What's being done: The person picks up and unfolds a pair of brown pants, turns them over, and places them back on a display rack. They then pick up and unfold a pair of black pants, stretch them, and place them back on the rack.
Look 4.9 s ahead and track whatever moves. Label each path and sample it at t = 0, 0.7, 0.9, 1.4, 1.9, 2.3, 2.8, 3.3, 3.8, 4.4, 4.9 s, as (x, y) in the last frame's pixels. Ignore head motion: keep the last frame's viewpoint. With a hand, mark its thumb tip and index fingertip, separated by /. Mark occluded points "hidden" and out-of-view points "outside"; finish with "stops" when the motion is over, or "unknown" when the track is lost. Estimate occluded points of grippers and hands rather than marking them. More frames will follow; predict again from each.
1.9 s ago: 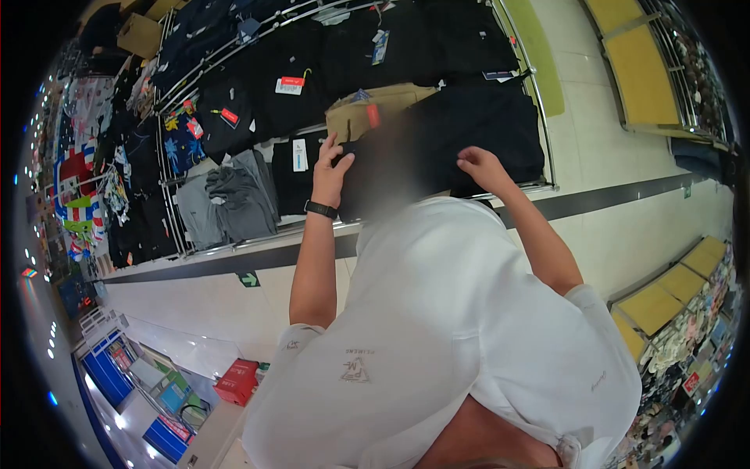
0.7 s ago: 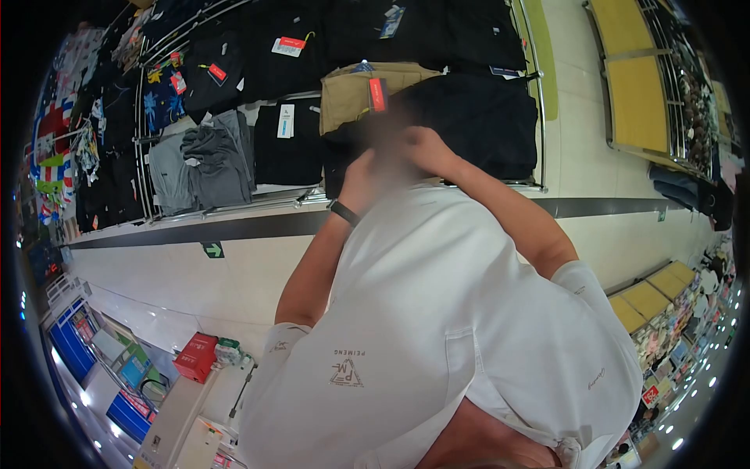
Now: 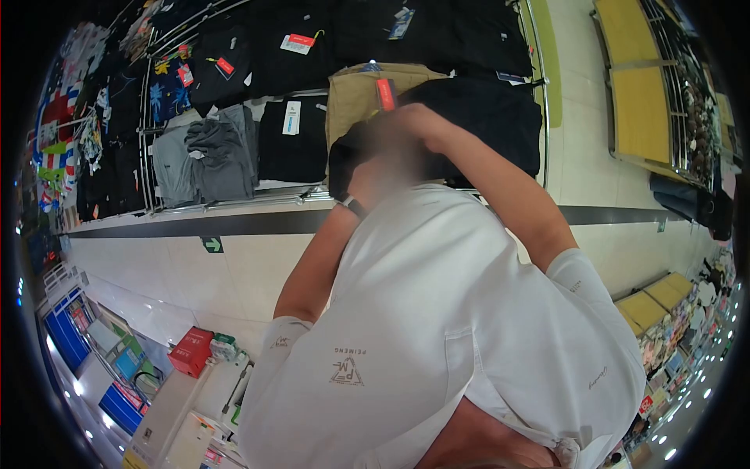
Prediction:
black pants: (443, 117) (435, 110) (432, 154) (445, 114) (446, 115) (424, 133) (433, 133) (436, 130) (434, 131) (462, 91) (518, 31)
left hand: (391, 172)/(397, 157) (404, 168)/(400, 151) (400, 164)/(398, 140) (388, 158)/(387, 147) (380, 154)/(378, 145) (328, 108)/(320, 102) (329, 96)/(323, 99) (326, 96)/(317, 86) (327, 114)/(315, 114) (436, 90)/(433, 91) outside
right hand: (385, 118)/(388, 125) (372, 139)/(374, 135) (390, 121)/(382, 115) (399, 138)/(382, 126) (391, 142)/(378, 128) (445, 148)/(441, 135) (472, 176)/(472, 166) (469, 174)/(469, 163) (472, 182)/(473, 163) (418, 124)/(431, 79) (537, 58)/outside

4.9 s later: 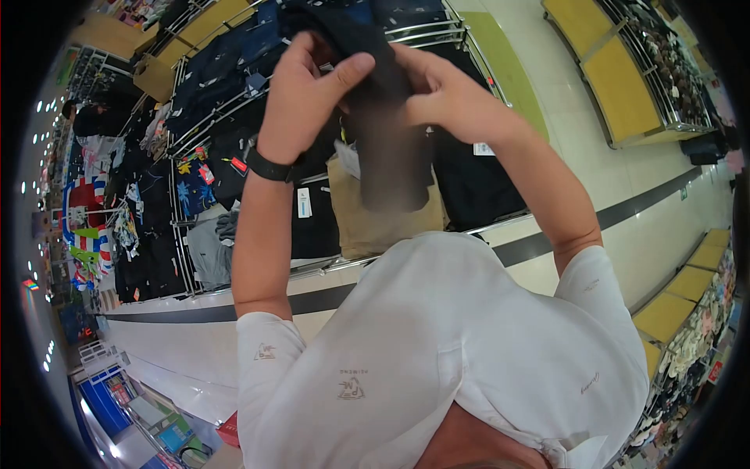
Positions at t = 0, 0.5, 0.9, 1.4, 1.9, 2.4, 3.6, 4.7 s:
black pants: (384, 100) (368, 94) (376, 118) (390, 146) (385, 156) (393, 159) (391, 101) (413, 84)
left hand: (369, 59)/(354, 40) (301, 62)/(296, 26) (233, 112)/(241, 86) (301, 139)/(305, 124) (328, 147)/(326, 121) (309, 161)/(307, 145) outside (376, 64)/(380, 52)
right hand: (399, 113)/(366, 63) (433, 77)/(403, 57) (503, 75)/(468, 50) (491, 113)/(462, 97) (459, 139)/(446, 129) (485, 140)/(472, 131) outside (411, 1)/outside

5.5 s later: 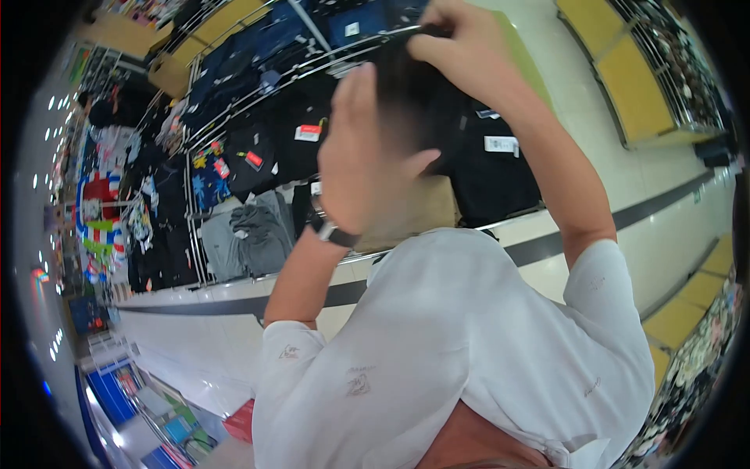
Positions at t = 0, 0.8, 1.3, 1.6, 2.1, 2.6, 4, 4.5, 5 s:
black pants: (420, 94) (433, 163) (420, 133) (409, 109) (334, 78) (326, 114) (364, 149) (358, 186) (332, 170)
left hand: (424, 154)/(369, 63) (403, 175)/(409, 136) (409, 141)/(388, 100) (380, 93)/(359, 61) (289, 14)/outside (192, 76)/(188, 30) (215, 136)/(198, 108) (263, 196)/(237, 141) (236, 137)/(219, 106)
right hand: (421, 40)/(431, 38) (447, 180)/(445, 126) (412, 130)/(412, 97) (435, 111)/(427, 67) (435, 144)/(428, 111) (423, 185)/(422, 140) (559, 159)/(526, 147) (483, 93)/(468, 85) (406, 169)/(389, 149)

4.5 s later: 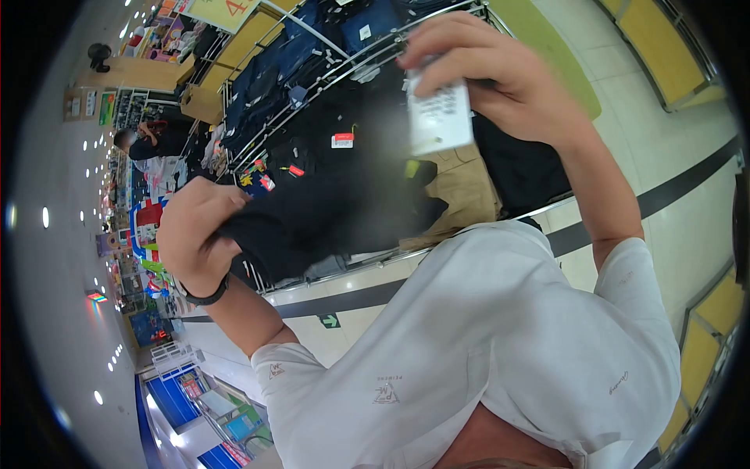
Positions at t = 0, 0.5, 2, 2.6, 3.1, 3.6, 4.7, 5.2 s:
black pants: (328, 217) (336, 190) (304, 167) (349, 152) (440, 143) (474, 173) stops
left hand: (256, 234)/(231, 195) (240, 183)/(221, 160) (189, 165)/(173, 141) (198, 128)/(199, 123) (318, 173)/(323, 165) (388, 221)/(391, 214) (384, 191)/(371, 188) (395, 205)/(378, 211)
right hand: (453, 92)/(426, 92) (417, 174)/(400, 156) (421, 194)/(412, 144) (457, 143)/(451, 139) (547, 149)/(547, 139) (548, 186)/(547, 179) (544, 168)/(546, 180) (551, 169)/(552, 177)

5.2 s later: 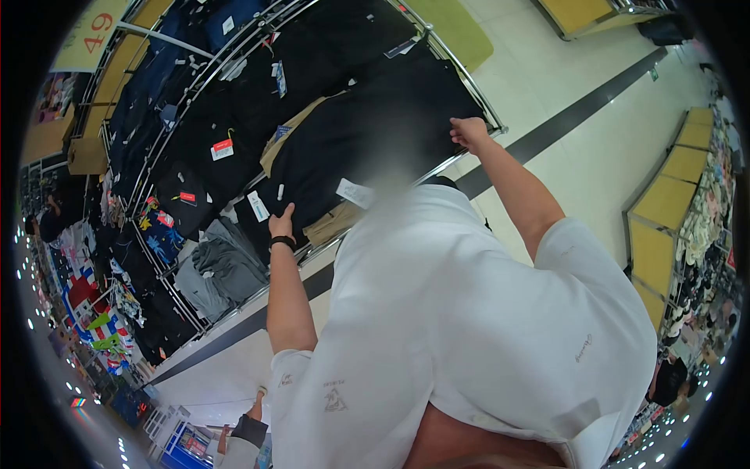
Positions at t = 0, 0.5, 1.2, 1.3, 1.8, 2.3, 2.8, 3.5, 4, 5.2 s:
black pants: (363, 138) (364, 145) (369, 146) (368, 146) (367, 149) (370, 152) (370, 148) (374, 152) (368, 156) (373, 146)
left hand: (292, 202)/(277, 212) (283, 208)/(275, 215) (296, 215)/(281, 217) (293, 213)/(274, 214) (301, 184)/(291, 175) (353, 160)/(350, 141) (342, 136)/(339, 134) (348, 153)/(347, 152) (335, 139)/(331, 140) (333, 135)/(323, 133)
right hand: (451, 119)/(453, 127) (446, 113)/(450, 120) (470, 127)/(476, 124) (474, 118)/(481, 107) (364, 123)/(357, 119) (380, 143)/(375, 141) (379, 112)/(377, 108) (393, 127)/(395, 124) (366, 129)/(363, 113) (418, 91)/(415, 78)

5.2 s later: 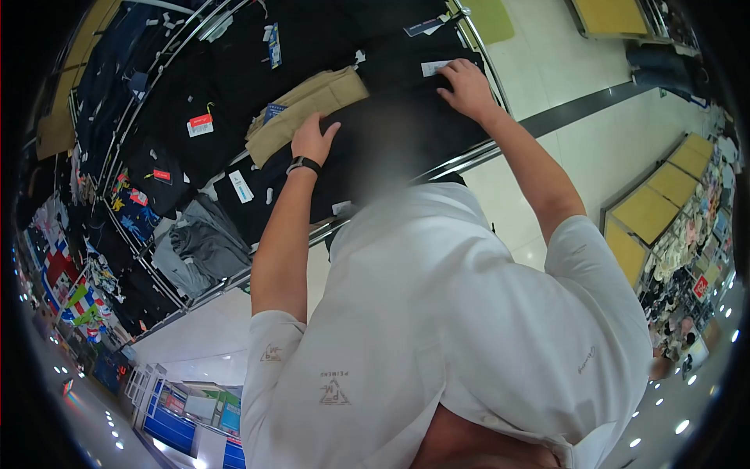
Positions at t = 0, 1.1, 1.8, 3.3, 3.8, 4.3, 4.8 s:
black pants: (381, 143) (402, 132) (404, 131) (397, 129) (391, 131) (377, 140) (365, 142)
left hand: (335, 123)/(322, 117) (330, 137)/(320, 122) (327, 138)/(316, 129) (316, 118)/(311, 118) (285, 151)/(276, 150) (265, 182)/(249, 194) (269, 183)/(262, 191)
right hand: (442, 88)/(441, 73) (476, 89)/(479, 77) (475, 94)/(479, 77) (470, 69)/(478, 65) (470, 61)/(478, 60) (469, 72)/(472, 68) (467, 88)/(471, 84)

